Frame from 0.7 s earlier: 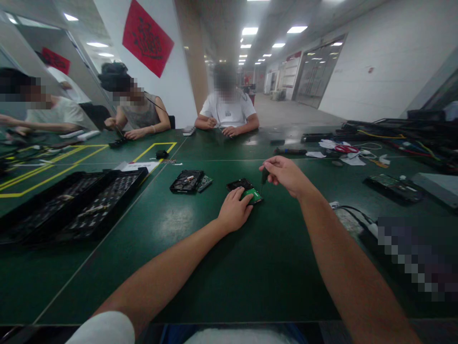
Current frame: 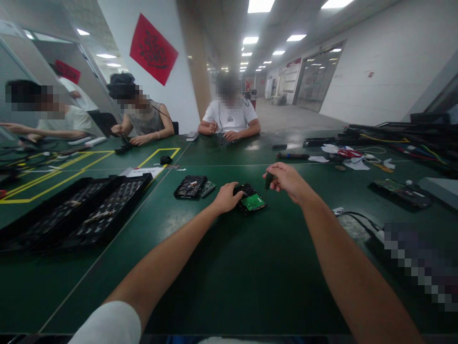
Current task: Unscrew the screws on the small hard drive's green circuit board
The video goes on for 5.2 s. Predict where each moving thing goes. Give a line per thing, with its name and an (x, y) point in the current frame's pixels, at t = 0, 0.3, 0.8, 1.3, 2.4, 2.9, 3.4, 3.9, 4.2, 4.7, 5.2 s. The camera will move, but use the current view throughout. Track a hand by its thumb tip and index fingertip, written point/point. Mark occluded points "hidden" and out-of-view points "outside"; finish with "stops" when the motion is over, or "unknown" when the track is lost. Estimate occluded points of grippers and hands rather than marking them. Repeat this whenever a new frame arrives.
black hard drive with green circuit board: (248, 199) (248, 199) (250, 210) (252, 212) (271, 221) (271, 221) (269, 221) (261, 218) (259, 218) (257, 216) (257, 214)
black and yellow screwdriver: (268, 181) (269, 180) (270, 178) (268, 179) (259, 182) (258, 178) (256, 181) (247, 183) (245, 183) stops
left hand: (243, 191)/(239, 182) (242, 195)/(239, 188) (241, 222)/(236, 201) (248, 227)/(242, 196) (260, 198)/(253, 182) (262, 182)/(264, 170) (261, 175)/(262, 170) (253, 172)/(254, 170) (252, 173)/(251, 173) (255, 176)/(252, 173) (247, 168)/(252, 170)
right hand: (268, 169)/(267, 171) (268, 170)/(266, 172) (270, 168)/(268, 169) (266, 169)/(268, 171) (258, 173)/(259, 174) (261, 185)/(266, 178) (267, 250)/(265, 207) (265, 245)/(256, 207) (253, 211)/(253, 206) (247, 226)/(252, 206) (247, 227)/(251, 205)

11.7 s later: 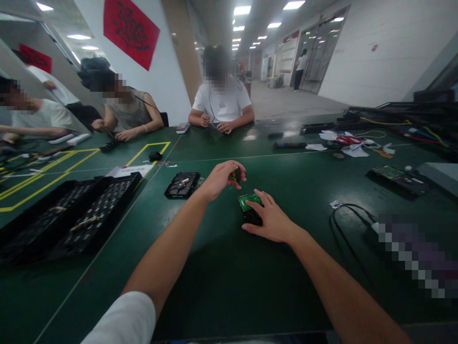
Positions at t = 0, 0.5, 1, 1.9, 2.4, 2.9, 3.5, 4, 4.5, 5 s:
left hand: (239, 164)/(245, 171) (241, 167)/(245, 172) (242, 165)/(247, 171) (242, 164)/(247, 169) (242, 167)/(249, 169) (240, 167)/(245, 169) (246, 173)/(238, 171) (239, 164)/(243, 169) (241, 165)/(244, 170) (242, 167)/(238, 169)

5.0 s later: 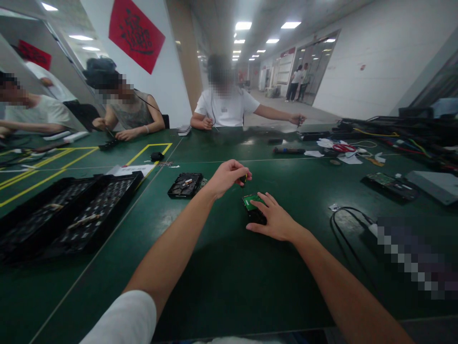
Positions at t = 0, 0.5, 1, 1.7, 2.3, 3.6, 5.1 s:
left hand: (251, 168)/(246, 169) (248, 164)/(247, 168) (250, 163)/(254, 168) (254, 168)/(254, 167) (252, 167)/(247, 169) (253, 168)/(256, 170) (246, 163)/(249, 168)

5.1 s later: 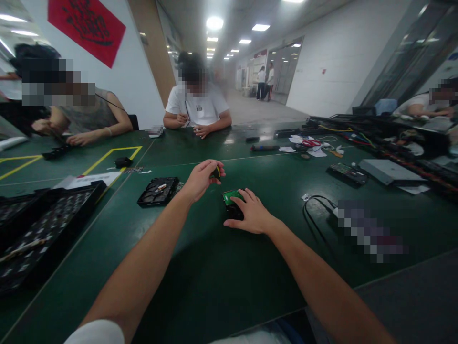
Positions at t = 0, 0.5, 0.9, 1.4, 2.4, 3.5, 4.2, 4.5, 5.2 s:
left hand: (219, 162)/(223, 167) (223, 164)/(224, 168) (228, 167)/(230, 162) (218, 162)/(223, 161) (227, 167)/(228, 162) (227, 169)/(232, 158) (227, 170)/(230, 160) (226, 168)/(233, 160) (227, 169)/(228, 167)

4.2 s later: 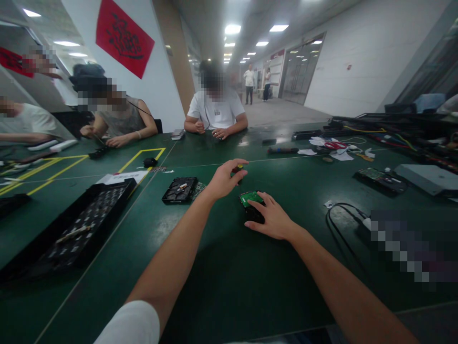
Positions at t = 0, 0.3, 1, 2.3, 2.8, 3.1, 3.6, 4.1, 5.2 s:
left hand: (247, 172)/(250, 163) (246, 170)/(252, 162) (247, 171)/(247, 170) (246, 168)/(251, 161) (244, 164)/(250, 166) (248, 169)/(242, 167) (244, 164)/(243, 168) (245, 164)/(249, 170) (245, 165)/(244, 167)

